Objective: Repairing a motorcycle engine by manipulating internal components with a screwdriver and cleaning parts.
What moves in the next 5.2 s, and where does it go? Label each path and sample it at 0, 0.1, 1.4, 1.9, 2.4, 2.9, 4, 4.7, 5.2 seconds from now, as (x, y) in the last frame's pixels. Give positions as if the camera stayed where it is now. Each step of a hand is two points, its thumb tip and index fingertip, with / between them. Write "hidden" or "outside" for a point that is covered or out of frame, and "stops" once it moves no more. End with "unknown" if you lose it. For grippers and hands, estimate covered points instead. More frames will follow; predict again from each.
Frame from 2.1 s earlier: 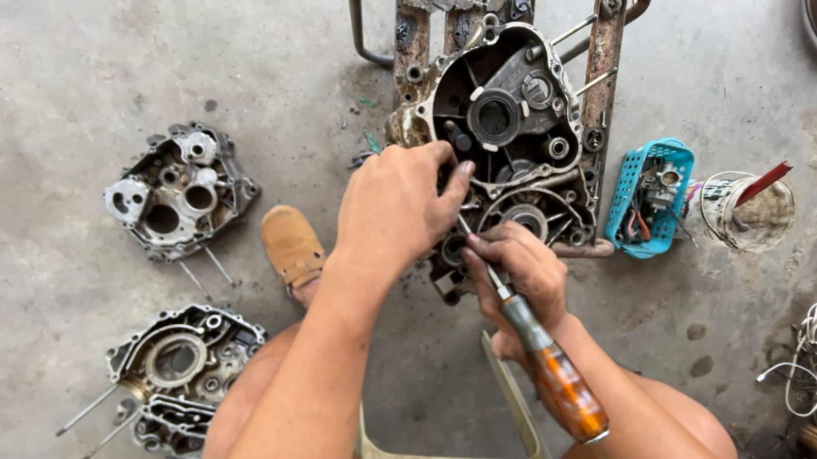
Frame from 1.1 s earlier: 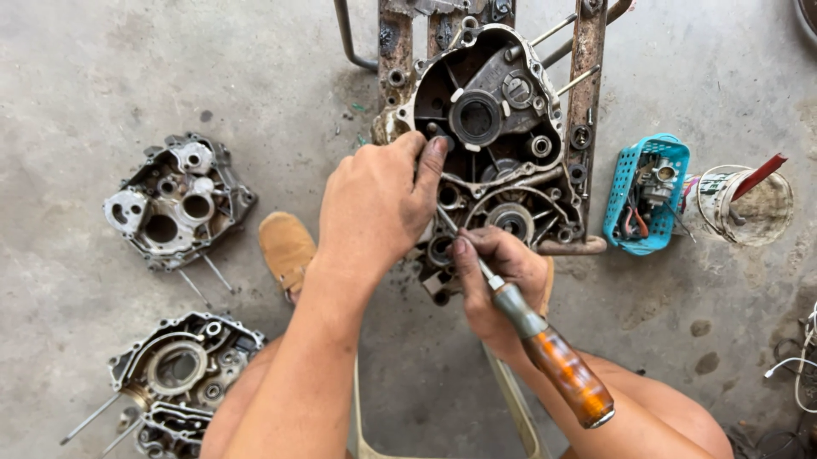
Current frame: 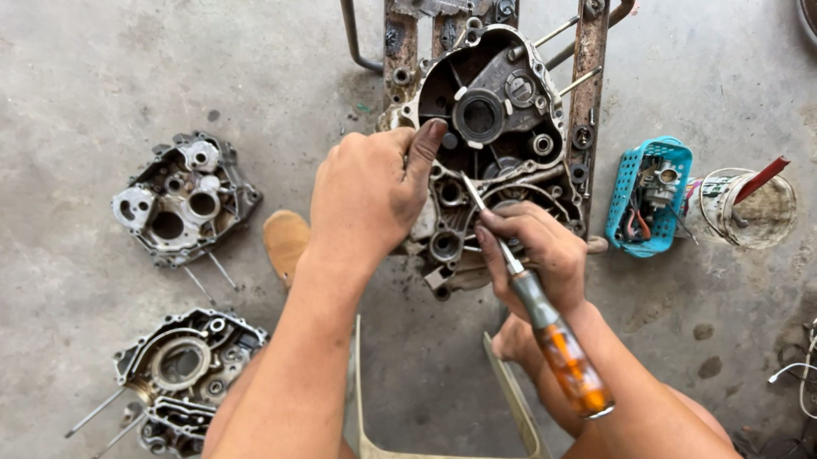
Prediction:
orange and grey handled screwdriver: (536, 302) (539, 303) (574, 250) (604, 243) (566, 266) (559, 258) (495, 302) (585, 247) (587, 263)
left hand: (442, 126)/(419, 171) (445, 128)/(423, 169) (438, 115)/(421, 151) (497, 147)/(459, 201) (457, 128)/(429, 180) (456, 136)/(433, 164) (439, 132)/(431, 156) (466, 108)/(429, 182) (462, 126)/(423, 169)
right hand: (476, 226)/(482, 223) (478, 226)/(484, 223) (483, 209)/(486, 210) (488, 219)/(487, 214) (479, 208)/(480, 208) (479, 200)/(485, 206) (449, 216)/(458, 216) (562, 219)/(522, 211) (542, 216)/(540, 240)

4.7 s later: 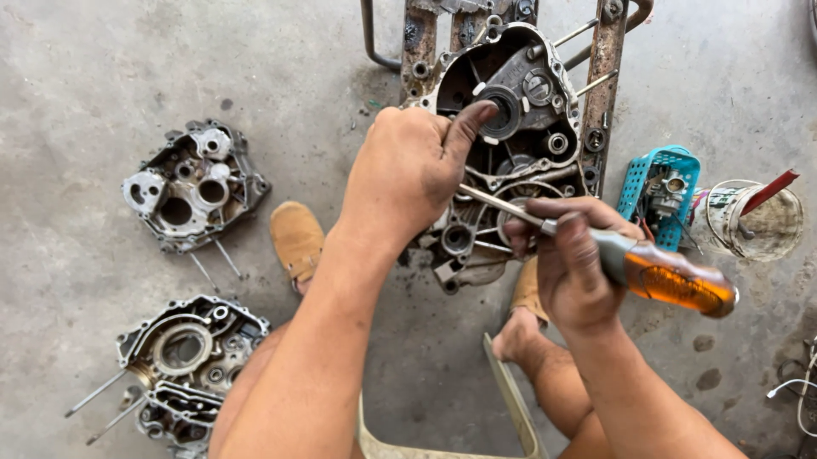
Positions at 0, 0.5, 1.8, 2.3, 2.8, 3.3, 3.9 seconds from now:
orange and grey handled screwdriver: (600, 247) (602, 264) (614, 218) (600, 228) (631, 229) (631, 236) (602, 248)
left hand: (486, 106)/(445, 178) (479, 123)/(437, 166) (485, 152)/(464, 173) (486, 152)/(467, 171) (478, 131)/(463, 156) (484, 117)/(445, 171) (483, 118)/(452, 163)
right hand: (578, 219)/(536, 210) (558, 216)/(555, 239) (529, 169)/(536, 215) (519, 166)/(533, 216) (531, 157)/(519, 198) (525, 167)/(517, 200) (504, 186)/(516, 216)

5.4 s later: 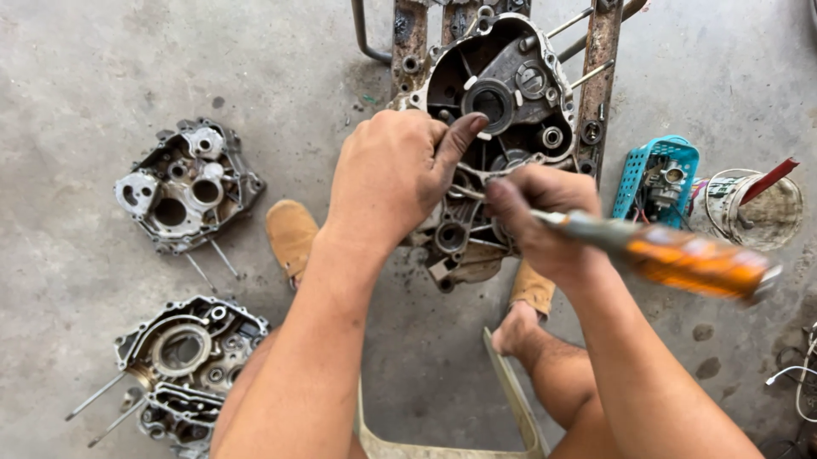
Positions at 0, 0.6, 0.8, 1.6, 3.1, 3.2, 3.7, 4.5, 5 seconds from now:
orange and grey handled screwdriver: (603, 233) (583, 220) (587, 190) (570, 227) (612, 234) (608, 238) (582, 254) (573, 248) (597, 233)
left hand: (481, 123)/(414, 173) (477, 130)/(430, 176) (476, 135)/(434, 174) (495, 137)/(437, 185) (459, 139)/(428, 165) (461, 137)/(429, 161) (463, 135)/(430, 163) (464, 128)/(433, 163) (444, 124)/(429, 163)
right hand: (491, 190)/(496, 210) (487, 186)/(505, 218) (484, 173)/(493, 217) (475, 209)/(511, 224) (528, 156)/(504, 185) (527, 155)/(501, 186) (507, 165)/(494, 198) (491, 157)/(487, 194) (502, 153)/(489, 188)

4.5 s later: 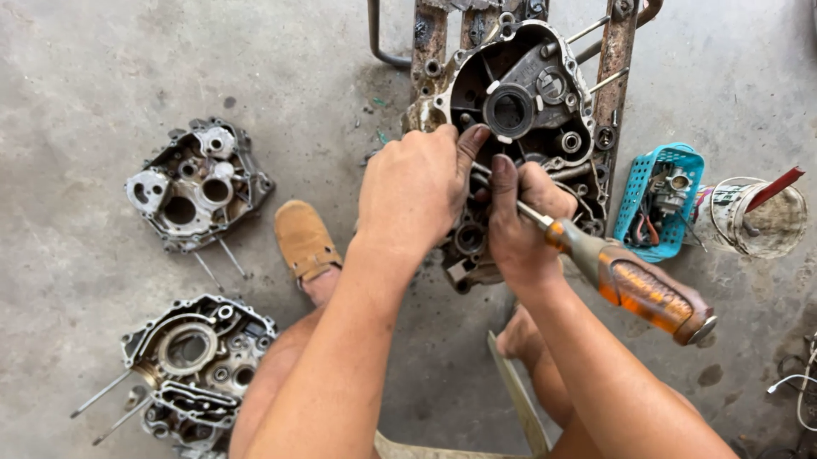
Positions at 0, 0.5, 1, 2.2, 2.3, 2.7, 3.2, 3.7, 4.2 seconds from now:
orange and grey handled screwdriver: (585, 250) (608, 236) (602, 236) (638, 210) (650, 194) (610, 238) (597, 244) (628, 261) (685, 258)
left hand: (480, 131)/(446, 164) (461, 127)/(442, 164) (466, 126)/(444, 163) (467, 123)/(448, 163) (466, 124)/(450, 162) (474, 126)/(451, 162) (477, 127)/(455, 164) (511, 133)/(486, 184) (511, 135)/(449, 205)
right hand: (505, 160)/(499, 196) (515, 156)/(500, 190) (501, 159)/(491, 191) (524, 138)/(497, 175) (525, 136)/(507, 176) (504, 154)/(492, 186) (517, 152)/(499, 184) (513, 175)/(491, 213) (616, 219)/(540, 221)

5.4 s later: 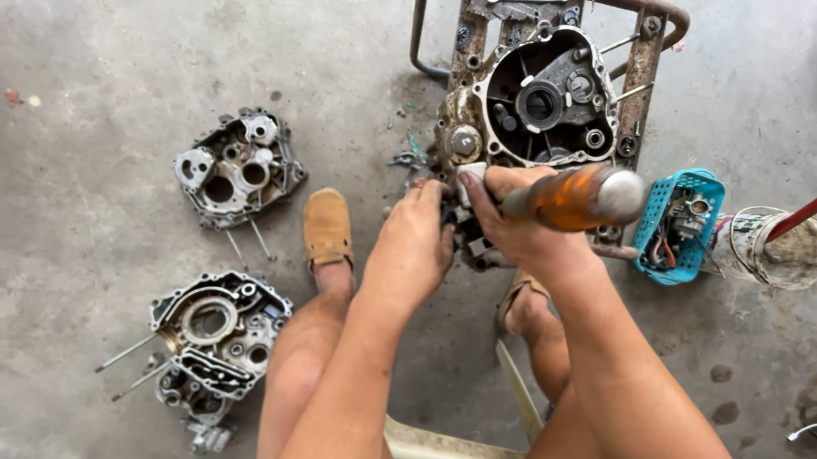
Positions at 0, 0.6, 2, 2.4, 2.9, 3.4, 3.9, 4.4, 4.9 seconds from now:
orange and grey handled screwdriver: (531, 204) (612, 185) (521, 136) (536, 202) (520, 156) (549, 249) (556, 241) (554, 285) (565, 302)
left hand: (447, 232)/(446, 199) (461, 229)/(453, 201) (460, 211)/(461, 199) (458, 209)/(458, 195) (455, 214)/(465, 201) (460, 209)/(459, 192) (460, 209)/(463, 184) stops
right hand: (467, 182)/(500, 211) (490, 215)/(505, 202) (481, 187)/(478, 185) (482, 204)/(477, 203) (478, 191)/(474, 191) (485, 223)/(483, 220) (492, 218)/(485, 217) (491, 232)/(487, 229) (494, 239)/(491, 235)

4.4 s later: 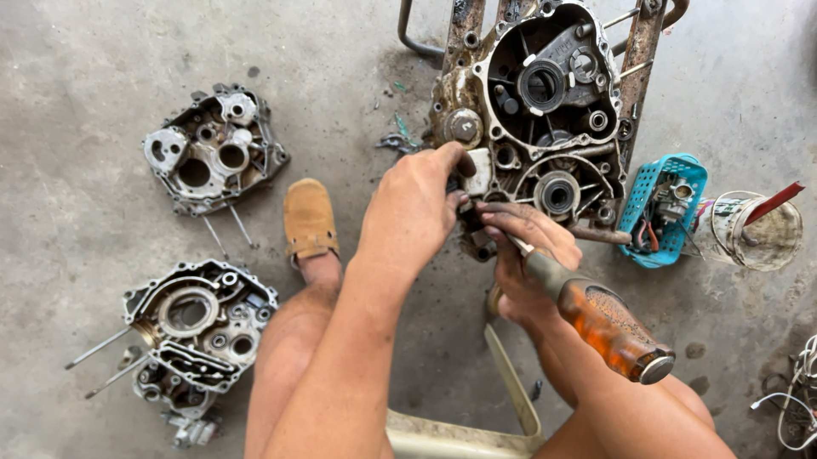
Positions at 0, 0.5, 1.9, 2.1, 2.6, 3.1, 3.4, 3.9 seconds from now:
orange and grey handled screwdriver: (551, 277) (562, 293) (604, 289) (590, 305) (597, 289) (622, 201) (553, 220) (544, 228)
left hand: (457, 198)/(460, 175) (457, 197)/(459, 174) (458, 193)/(464, 175) (457, 193)/(463, 173) (496, 156)/(470, 191) (441, 132)/(426, 144) (459, 145)/(455, 125) (460, 145)/(453, 130)
right hand: (487, 222)/(482, 219) (490, 229)/(485, 225) (508, 227)/(513, 229) (496, 231)/(505, 237) (484, 229)/(491, 228) (525, 144)/(527, 165) (501, 146)/(502, 158) (492, 147)/(498, 157)

